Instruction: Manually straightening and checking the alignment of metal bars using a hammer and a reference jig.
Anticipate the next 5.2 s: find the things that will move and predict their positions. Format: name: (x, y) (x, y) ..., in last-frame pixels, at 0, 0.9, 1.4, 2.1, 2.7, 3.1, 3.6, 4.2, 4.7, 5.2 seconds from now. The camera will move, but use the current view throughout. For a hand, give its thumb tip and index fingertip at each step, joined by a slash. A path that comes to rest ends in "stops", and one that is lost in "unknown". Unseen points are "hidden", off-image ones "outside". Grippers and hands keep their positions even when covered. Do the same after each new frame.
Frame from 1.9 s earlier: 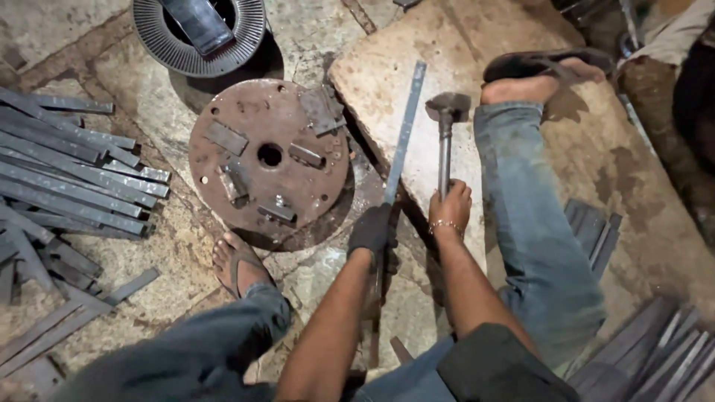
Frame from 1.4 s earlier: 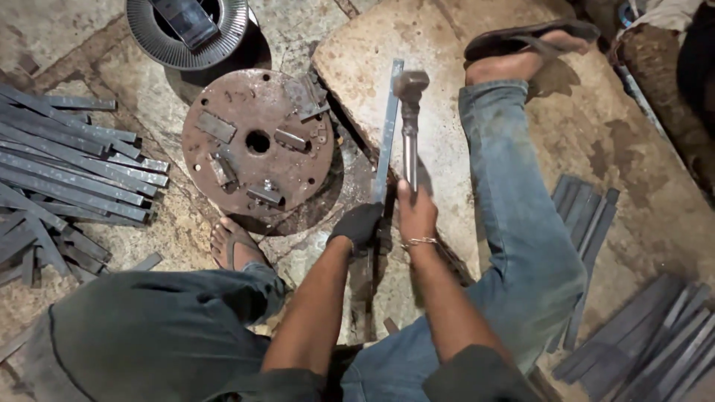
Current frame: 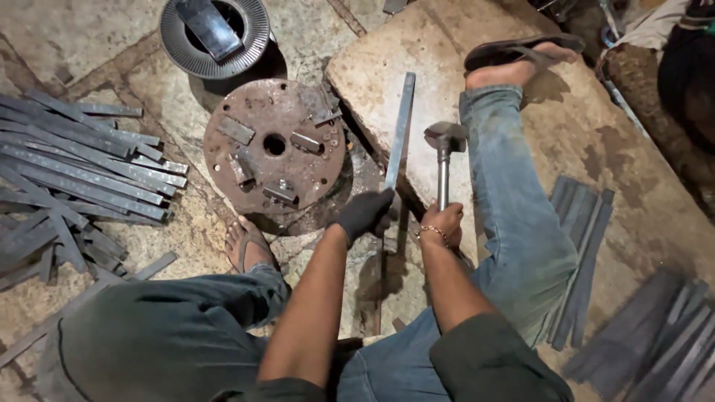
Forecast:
flat gray metal bar: (399, 140) (438, 165) (425, 138) (422, 133) (417, 165) (416, 168) (425, 122) (415, 134) (405, 157) (408, 189)
metal-handled hammer: (444, 165) (452, 166) (454, 168) (458, 161) (442, 136) (443, 139) (450, 162) (447, 159) (428, 146) (432, 145)
left hand: (390, 190)/(391, 211) (406, 223)/(404, 241) (414, 158)/(442, 178) (419, 179)/(426, 200) (407, 221)/(412, 241) (409, 226)/(411, 243) (415, 141)/(433, 160) (401, 188)/(411, 208) (397, 232)/(396, 240) (405, 275)/(400, 288)
right hand: (434, 202)/(449, 207) (450, 165)/(455, 161) (461, 172)/(456, 167) (447, 190)/(461, 193) (433, 162)/(440, 174) (437, 162)/(442, 179) (444, 184)/(432, 191) (431, 179)/(431, 198) (413, 176)/(423, 187) (421, 170)/(431, 178)

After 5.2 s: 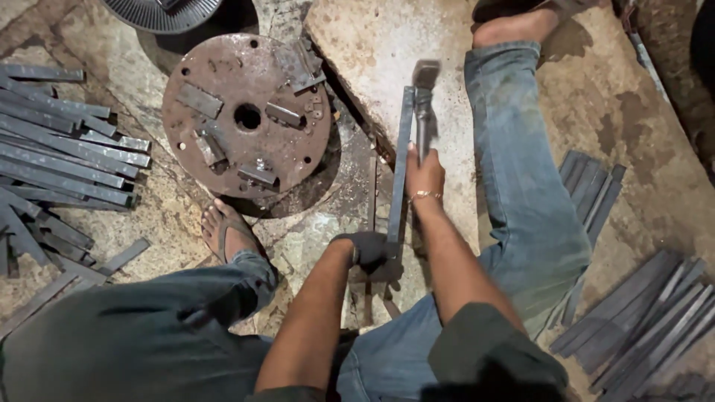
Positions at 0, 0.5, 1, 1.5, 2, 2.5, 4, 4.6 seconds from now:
flat gray metal bar: (401, 164) (404, 100) (414, 89) (402, 97) (402, 89) (396, 155) (409, 91) (409, 89)
metal-handled hammer: (425, 115) (441, 137) (439, 138) (436, 129) (427, 134) (410, 130) (437, 136) (437, 136)
left hand: (400, 256)/(395, 269) (398, 161)/(409, 180) (401, 122)/(420, 147) (391, 167)/(395, 186) (395, 179)/(392, 184) (397, 238)/(391, 253) (403, 131)/(415, 152) (401, 128)/(416, 157)
right hand: (413, 144)/(425, 151) (427, 151)/(427, 169) (418, 161)/(419, 169) (420, 155)/(418, 175) (407, 169)/(413, 179) (403, 159)/(413, 169) (425, 143)/(418, 140) (430, 143)/(419, 138)

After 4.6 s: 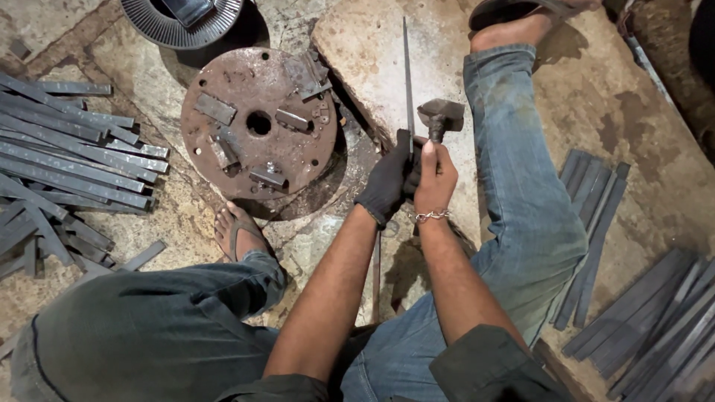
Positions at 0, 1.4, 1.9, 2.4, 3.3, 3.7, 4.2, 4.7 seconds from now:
flat gray metal bar: (409, 95) (421, 105) (411, 123) (422, 100) (416, 177) (409, 184) (419, 128) (453, 160)
metal-handled hammer: (436, 140) (437, 148) (448, 151) (443, 147) (436, 147) (436, 148) (440, 161) (441, 174)
left hand: (401, 132)/(416, 160) (425, 161)/(416, 186) (399, 197)/(391, 207) (414, 158)/(408, 166) (403, 269)/(393, 271) (380, 286)/(394, 289) (425, 189)/(418, 213) (409, 187)/(388, 160)
right hand: (429, 145)/(419, 142) (427, 154)/(405, 152) (435, 179)/(451, 175) (430, 174)/(440, 176) (424, 171)/(437, 177) (426, 173)/(440, 181) (440, 180)/(452, 161) (448, 155)/(450, 153)

